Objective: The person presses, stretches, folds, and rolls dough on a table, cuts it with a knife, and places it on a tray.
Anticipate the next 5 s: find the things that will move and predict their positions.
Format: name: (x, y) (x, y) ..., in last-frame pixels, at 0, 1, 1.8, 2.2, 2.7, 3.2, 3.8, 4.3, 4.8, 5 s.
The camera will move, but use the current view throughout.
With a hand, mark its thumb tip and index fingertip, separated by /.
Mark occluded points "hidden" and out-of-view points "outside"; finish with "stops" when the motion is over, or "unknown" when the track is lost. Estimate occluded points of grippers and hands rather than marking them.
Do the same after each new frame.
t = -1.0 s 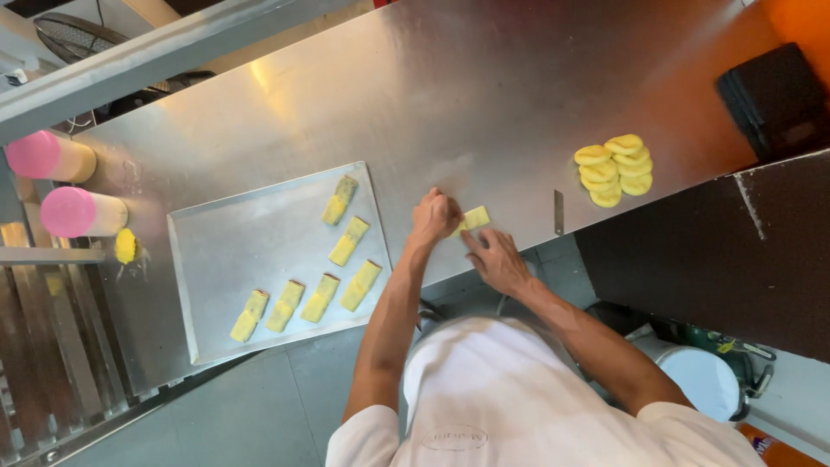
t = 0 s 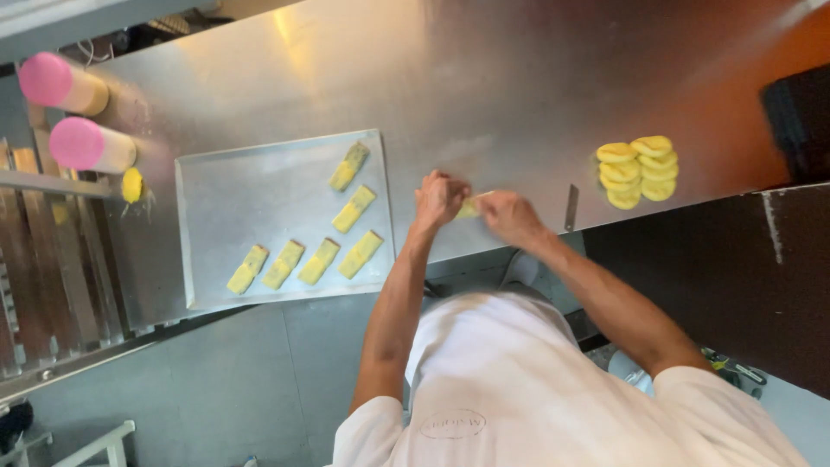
yellow rolled dough piece: (469, 206) (456, 216) (473, 215) (470, 209) (468, 209) (486, 207) (370, 240) (214, 272) (221, 272) (206, 279)
left hand: (468, 195)/(469, 188) (432, 204)/(431, 192) (471, 217)/(472, 196) (421, 237)/(421, 221) (419, 249)/(419, 235) (472, 213)/(472, 190) (345, 256)/(342, 242) (177, 294)/(171, 288) (178, 295)/(175, 290) (161, 306)/(159, 294)
right hand: (482, 210)/(478, 202) (433, 185)/(429, 162) (490, 227)/(485, 201) (452, 260)/(458, 218) (436, 245)/(455, 205) (501, 204)/(496, 184) (371, 249)/(368, 226) (198, 272)/(191, 261) (208, 268)/(201, 261) (188, 279)/(169, 264)

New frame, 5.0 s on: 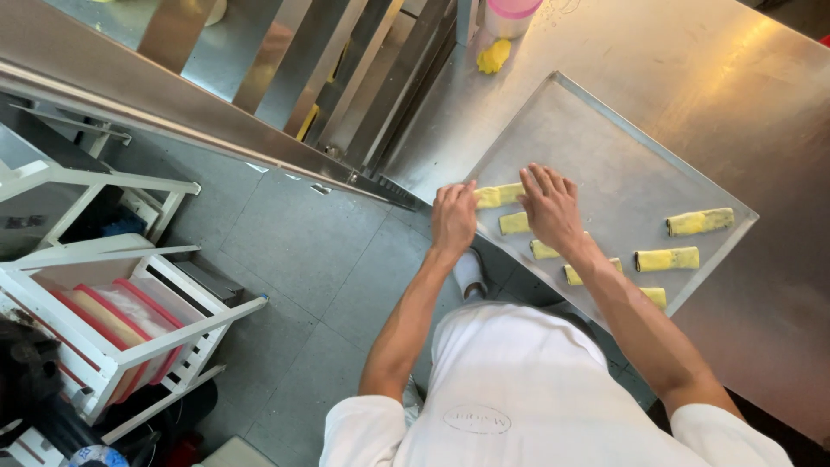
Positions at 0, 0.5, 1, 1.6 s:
left hand: (476, 197)/(475, 182) (538, 217)/(526, 179) (608, 282)/(610, 241) (623, 303)/(612, 292)
right hand: (520, 197)/(520, 172) (668, 216)/(666, 186) outside outside

